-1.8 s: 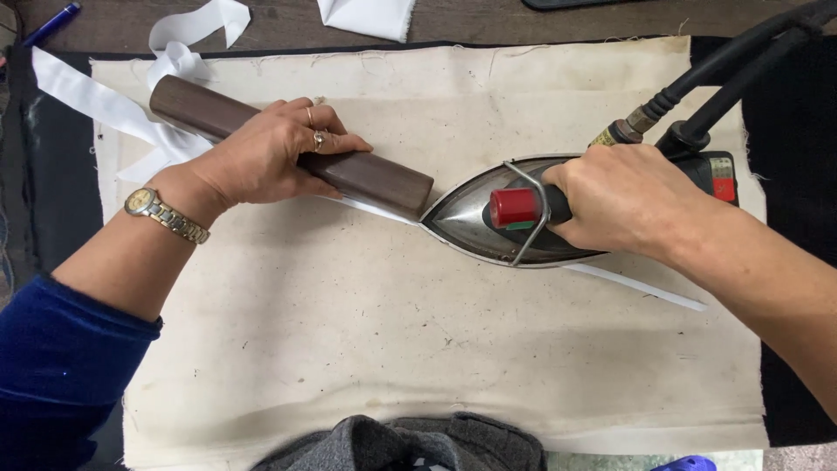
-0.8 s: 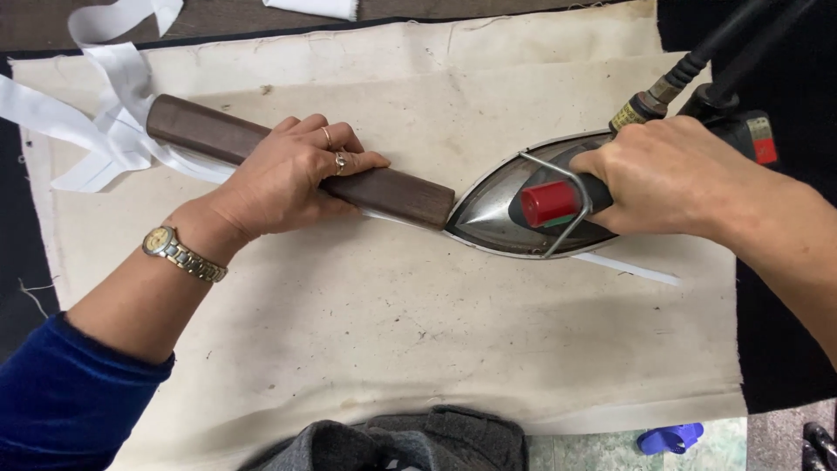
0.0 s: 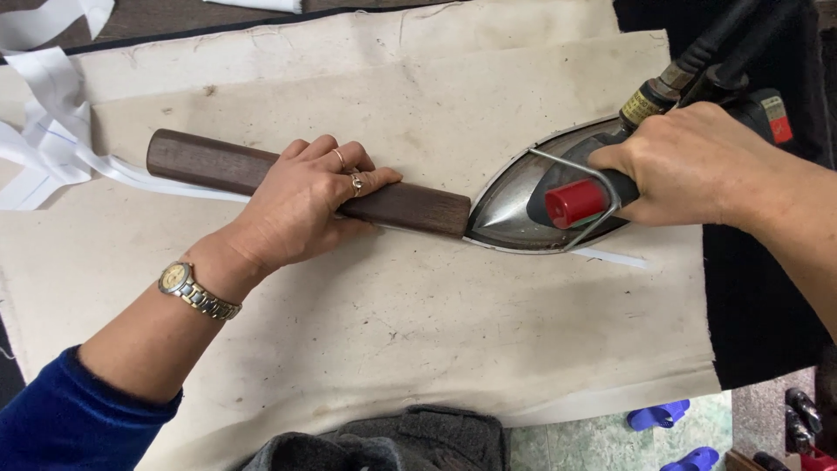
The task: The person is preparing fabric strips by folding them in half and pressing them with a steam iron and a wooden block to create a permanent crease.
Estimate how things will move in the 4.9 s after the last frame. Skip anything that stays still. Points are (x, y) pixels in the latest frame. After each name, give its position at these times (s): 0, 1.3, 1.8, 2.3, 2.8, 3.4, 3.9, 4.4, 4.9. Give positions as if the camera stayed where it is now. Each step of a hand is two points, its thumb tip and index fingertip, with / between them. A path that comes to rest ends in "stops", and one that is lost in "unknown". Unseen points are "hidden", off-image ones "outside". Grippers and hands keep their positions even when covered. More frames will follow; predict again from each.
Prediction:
steam iron with red button: (625, 181) (667, 153) stops
dark wooden pressing block: (309, 183) (385, 195) (355, 174) (176, 105) (147, 71) stops
narrow folded white fabric strip: (382, 226) (382, 226) (428, 228) (381, 222) (437, 240) (478, 216) (477, 226) (457, 219) (458, 218)
left hand: (367, 230)/(398, 176) (443, 240)/(473, 184) (404, 226)/(442, 173) (233, 152)/(264, 94) (236, 217)/(223, 183) (254, 181)/(256, 181) (203, 123)/(208, 139) (423, 215)/(430, 201) (425, 223)/(430, 215)
right hand: (620, 200)/(627, 194) (711, 225)/(705, 224) (579, 256)/(580, 244) (571, 262)/(574, 259) (628, 265)/(632, 259) (689, 268)/(689, 265) (684, 273)/(674, 246) (501, 247)/(481, 225) (500, 246)/(479, 226)

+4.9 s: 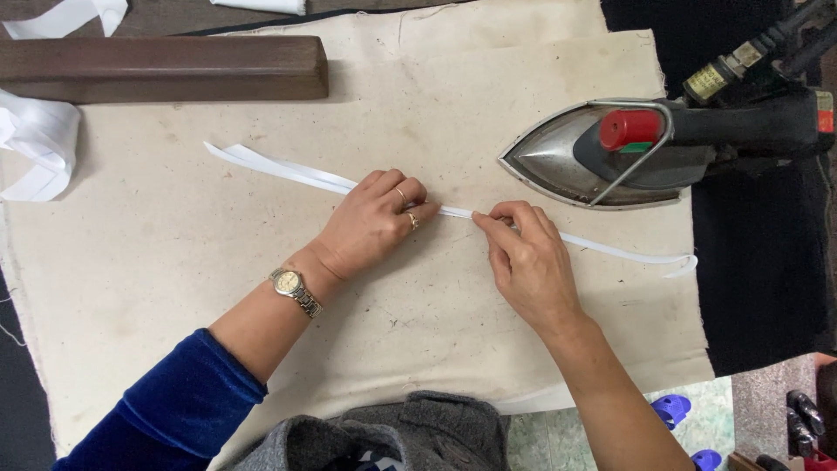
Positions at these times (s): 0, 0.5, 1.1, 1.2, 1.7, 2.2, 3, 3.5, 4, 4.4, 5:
steam iron with red button: (657, 147) (657, 147) (657, 147) (657, 147) (657, 147) (657, 147) (619, 169) (608, 168) (600, 167) (600, 168) (582, 169)
narrow folded white fabric strip: (456, 212) (454, 213) (455, 213) (455, 213) (457, 211) (460, 213) (457, 213) (449, 212) (439, 210) (438, 212) (425, 211)
left hand: (424, 217)/(429, 209) (431, 216)/(430, 216) (431, 220)/(429, 217) (432, 228)/(430, 222) (436, 242)/(451, 213) (434, 240)/(451, 210) (434, 239)/(450, 210) (428, 235)/(439, 211) (405, 211)/(424, 195) (407, 210)/(418, 206) (402, 209)/(419, 202)
right hand: (496, 238)/(476, 219) (492, 239)/(472, 222) (491, 237)/(472, 221) (490, 236)/(472, 220) (490, 234)/(471, 221) (676, 162)/(658, 105) (599, 174)/(622, 173) (590, 174)/(608, 176) (587, 183)/(616, 170) (589, 179)/(613, 170) (566, 178)/(597, 174)

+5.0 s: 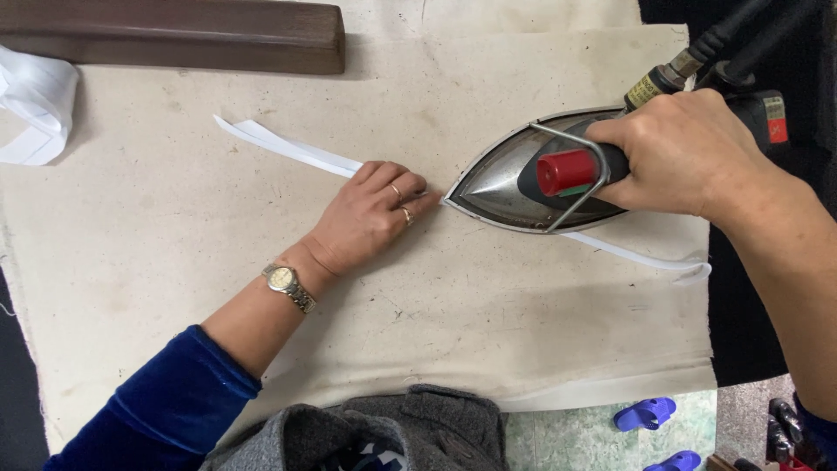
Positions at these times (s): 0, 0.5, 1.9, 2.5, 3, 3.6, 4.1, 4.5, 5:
steam iron with red button: (609, 167) (608, 167) (587, 165) (573, 164) (566, 164) (553, 161) (541, 159) (539, 159) (526, 158)
narrow folded white fabric strip: (442, 200) (436, 199) (419, 196) (407, 193) (404, 192) (391, 188) (386, 187) (377, 184) (367, 183)
left hand: (421, 198)/(440, 191) (407, 191)/(420, 191) (387, 188)/(404, 189) (375, 186)/(392, 182) (378, 190)/(391, 184) (363, 181)/(379, 175) (362, 182)/(376, 178) (346, 175)/(359, 173) (344, 178)/(361, 167)
right hand: (595, 175)/(629, 173) (592, 177)/(624, 173) (573, 176)/(603, 171) (562, 177)/(589, 169) (552, 177)/(579, 164) (545, 171)/(571, 166) (533, 167)/(557, 165) (530, 170)/(551, 162) (516, 167)/(544, 159)

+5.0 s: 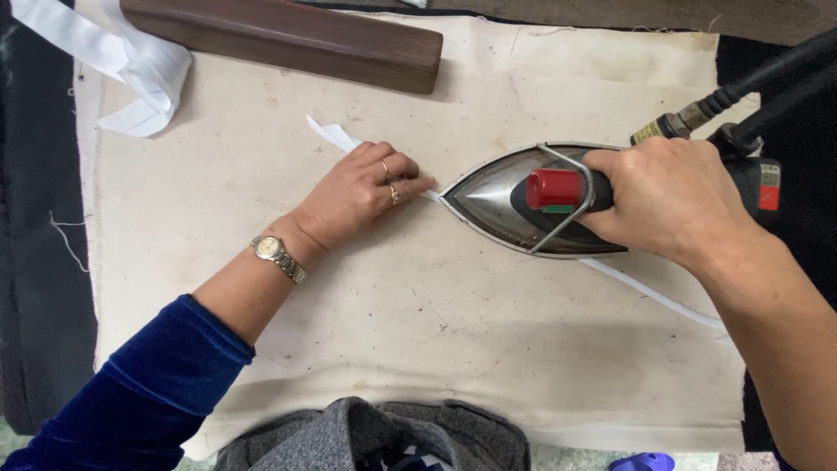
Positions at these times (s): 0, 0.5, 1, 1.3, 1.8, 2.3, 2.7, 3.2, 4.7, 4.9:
steam iron with red button: (602, 199) (602, 197) (591, 194) (590, 193) (580, 189) (580, 188) (581, 191) (580, 193) (670, 208) (683, 212)
dark wooden pressing block: (280, 41) (280, 41) (280, 41) (280, 41) (280, 41) (289, 32) (284, 44) (290, 90) (369, 142) (379, 148)
narrow folded white fabric strip: (433, 196) (432, 194) (421, 190) (419, 188) (412, 184) (628, 269) stops
left hand: (417, 190)/(435, 182) (406, 186)/(420, 185) (399, 181)/(422, 174) (395, 184)/(408, 180) (398, 185)/(407, 178) (287, 72)/(294, 9) (355, 102)/(384, 43) (352, 153)/(393, 114) (428, 198)/(468, 160) (436, 210)/(477, 163)
right hand: (584, 204)/(613, 201) (587, 200)/(613, 201) (575, 197)/(603, 197) (576, 198)/(603, 199) (559, 198)/(583, 189) (562, 196)/(582, 192) (556, 198)/(575, 196) (561, 205)/(576, 198) (658, 223)/(680, 224) (670, 229)/(691, 227)

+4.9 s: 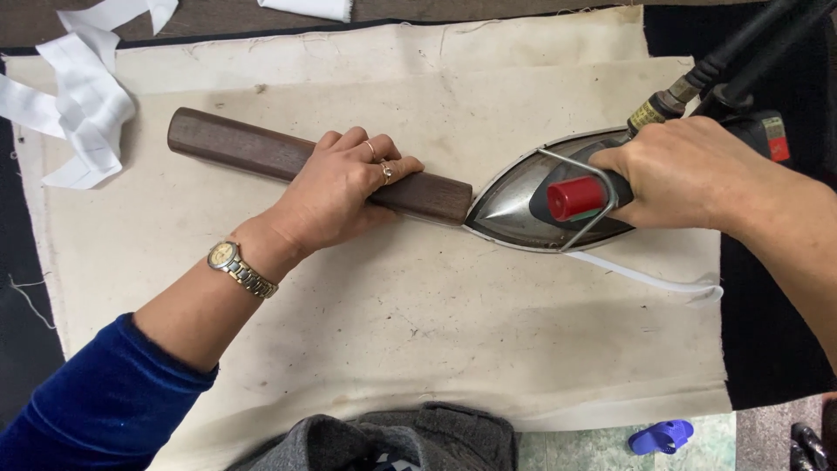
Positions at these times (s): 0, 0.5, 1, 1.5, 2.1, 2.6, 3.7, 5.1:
steam iron with red button: (623, 186) (666, 184) (693, 169) stops
dark wooden pressing block: (320, 166) (346, 175) (391, 183) (432, 189) (259, 103) stops
narrow folded white fabric strip: (582, 256) (582, 256) (582, 256) (582, 256) (505, 233) (542, 264) (561, 263) (555, 265)
left hand: (389, 217)/(419, 167) (416, 222)/(445, 175) (457, 229)/(488, 184) (488, 223)/(527, 197) (341, 184)/(338, 167) (394, 220)/(394, 205) (435, 227)/(430, 222) (418, 259)/(422, 242)
right hand: (614, 204)/(633, 199) (657, 205)/(674, 196) (701, 176)/(711, 151) (682, 261)/(679, 259) (604, 273)/(605, 269) (706, 304)/(711, 290) (490, 254)/(476, 242) (488, 260)/(471, 245)

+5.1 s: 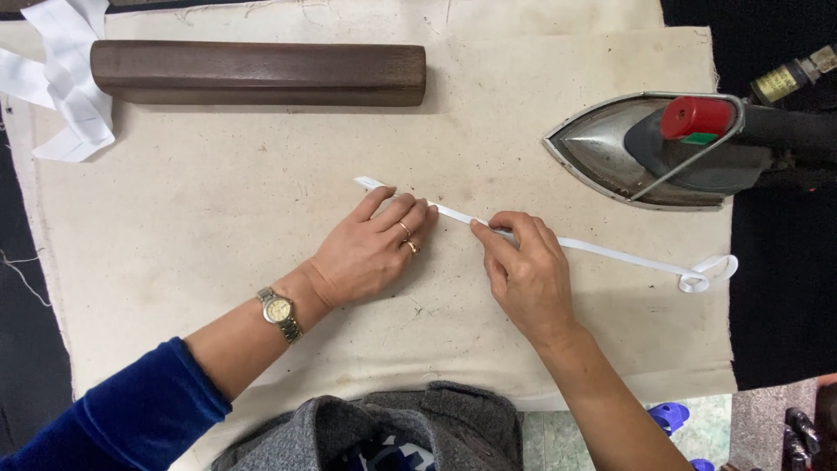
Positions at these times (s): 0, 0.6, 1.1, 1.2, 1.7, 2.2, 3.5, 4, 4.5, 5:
steam iron with red button: (701, 149) (701, 149) (701, 149) (712, 149) (642, 178) (615, 182) (590, 182) (589, 182) (578, 181) (577, 180)
narrow folded white fabric strip: (565, 242) (564, 243) (539, 243) (538, 243) (516, 240) (579, 252) (566, 250) (562, 250) (554, 248) (551, 248)
left hand: (419, 240)/(423, 223) (427, 255)/(447, 218) (426, 262)/(445, 216) (425, 261)/(445, 216) (425, 262)/(444, 216) (423, 261)/(443, 216) (384, 198)/(406, 184) (388, 200)/(396, 200) (384, 199)/(401, 196) (379, 199)/(389, 199)
right hand: (491, 241)/(474, 226) (489, 241)/(473, 228) (766, 177)/(745, 105) (722, 164)/(725, 127) (634, 179)/(650, 186) (607, 192)/(618, 192) (583, 193)/(593, 194) (579, 197)/(589, 189) (566, 194)/(580, 187) (566, 193)/(580, 186)

